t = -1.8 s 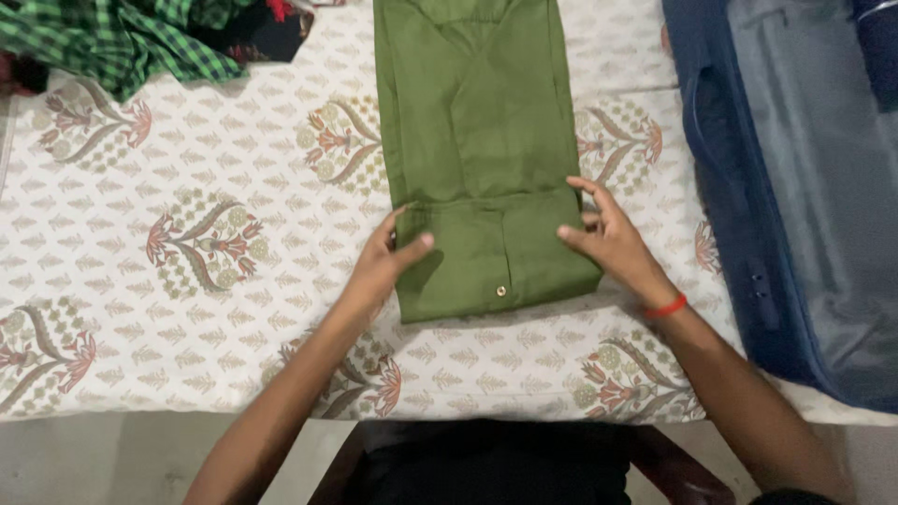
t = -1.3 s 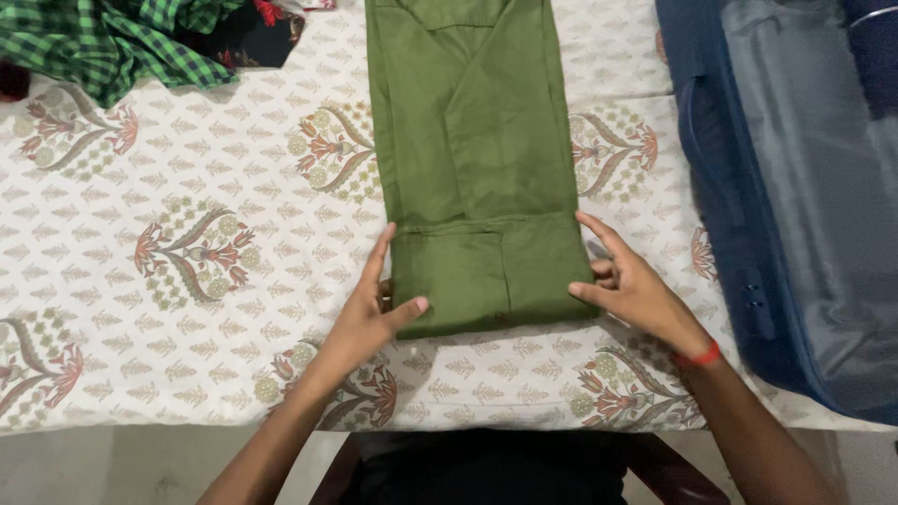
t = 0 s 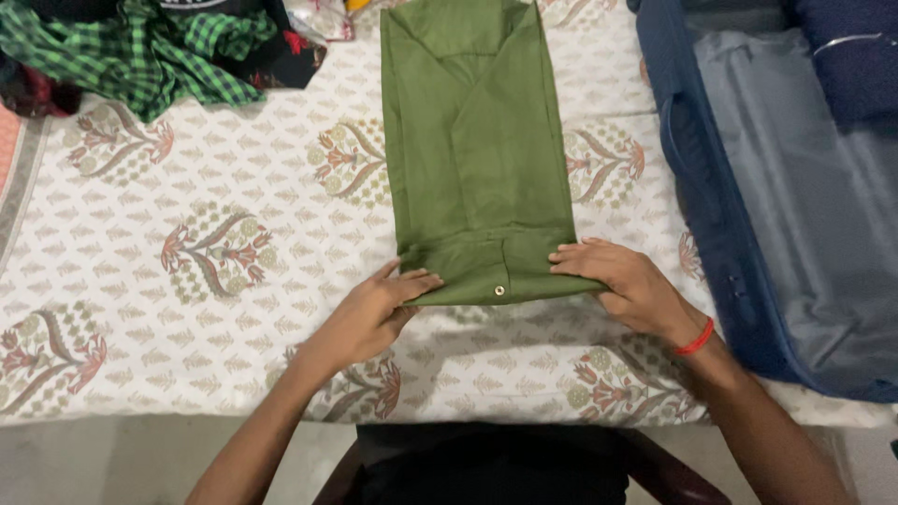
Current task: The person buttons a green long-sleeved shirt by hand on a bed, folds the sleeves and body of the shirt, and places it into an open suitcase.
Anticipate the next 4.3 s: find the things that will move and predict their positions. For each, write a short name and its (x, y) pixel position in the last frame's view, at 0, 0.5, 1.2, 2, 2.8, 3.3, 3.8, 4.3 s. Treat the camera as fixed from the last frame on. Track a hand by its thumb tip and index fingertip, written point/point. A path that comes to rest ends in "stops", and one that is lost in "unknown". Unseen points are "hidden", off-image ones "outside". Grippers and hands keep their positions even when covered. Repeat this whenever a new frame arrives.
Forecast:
green button-up shirt: (477, 161) (473, 112) (471, 104) (468, 93) (470, 85) (476, 121) stops
left hand: (408, 310)/(438, 278) (410, 149)/(413, 124) (410, 150)/(420, 132) (368, 162)/(405, 115) (371, 159)/(417, 127) (384, 135)/(384, 152) (402, 133)/(384, 103) (470, 130)/(459, 84)
right hand: (605, 296)/(555, 266) (557, 132)/(558, 119) (539, 115)/(543, 73) (568, 138)/(531, 93) (559, 135)/(544, 111) (567, 103)/(557, 103) (546, 118)/(561, 69) (471, 129)/(472, 90)

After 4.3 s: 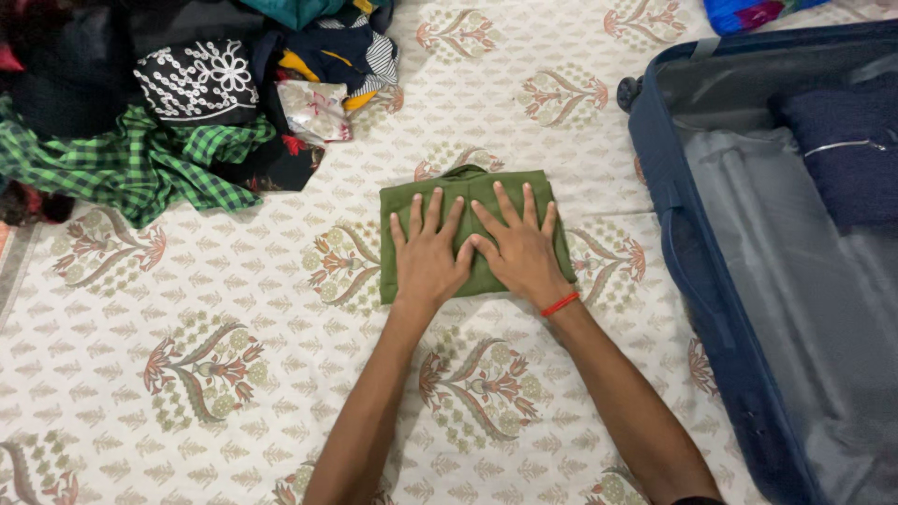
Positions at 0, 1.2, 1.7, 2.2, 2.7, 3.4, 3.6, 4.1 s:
green button-up shirt: (473, 236) (472, 231) (432, 182) (442, 182) (494, 260) (489, 255) stops
left hand: (471, 240)/(459, 197) (546, 277)/(519, 193) (396, 191)/(420, 173) (361, 203)/(389, 170) (402, 225)/(403, 204) (393, 211)/(392, 204) (394, 200)/(394, 192) (461, 213)/(455, 209)
right hand: (472, 239)/(472, 202) (547, 203)/(545, 167) (586, 180)/(578, 168) (555, 187)/(510, 191) (558, 207)/(548, 184) (557, 196)/(555, 183) (560, 191)/(556, 173) (513, 215)/(510, 200)

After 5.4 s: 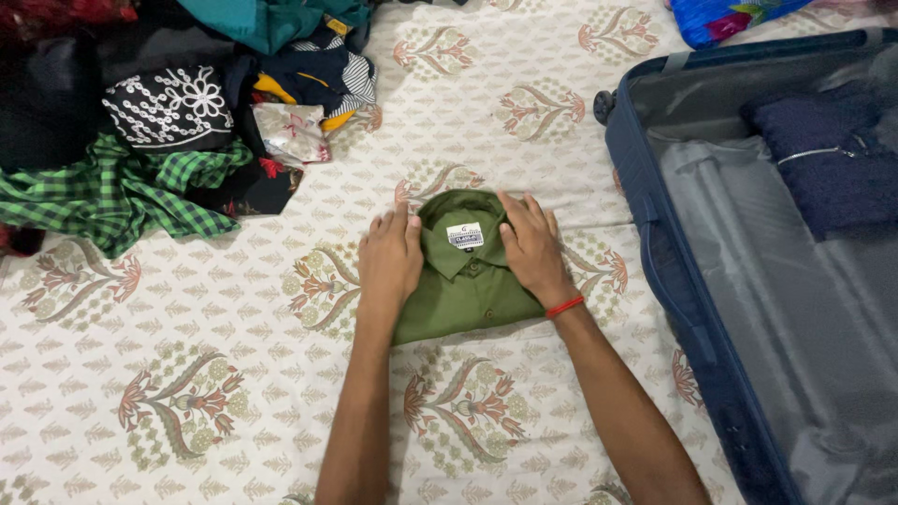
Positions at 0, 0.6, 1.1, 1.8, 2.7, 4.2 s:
green button-up shirt: (467, 272) (473, 274) (471, 273) (474, 269) (558, 225) outside
left hand: (412, 221)/(402, 199) (398, 245)/(362, 219) (400, 283)/(395, 239) (409, 274)/(395, 238) (480, 163)/(492, 135) (897, 237)/outside
right hand: (507, 225)/(505, 190) (549, 231)/(550, 222) (526, 244)/(520, 237) (532, 241)/(529, 229) (678, 246)/(688, 216) outside

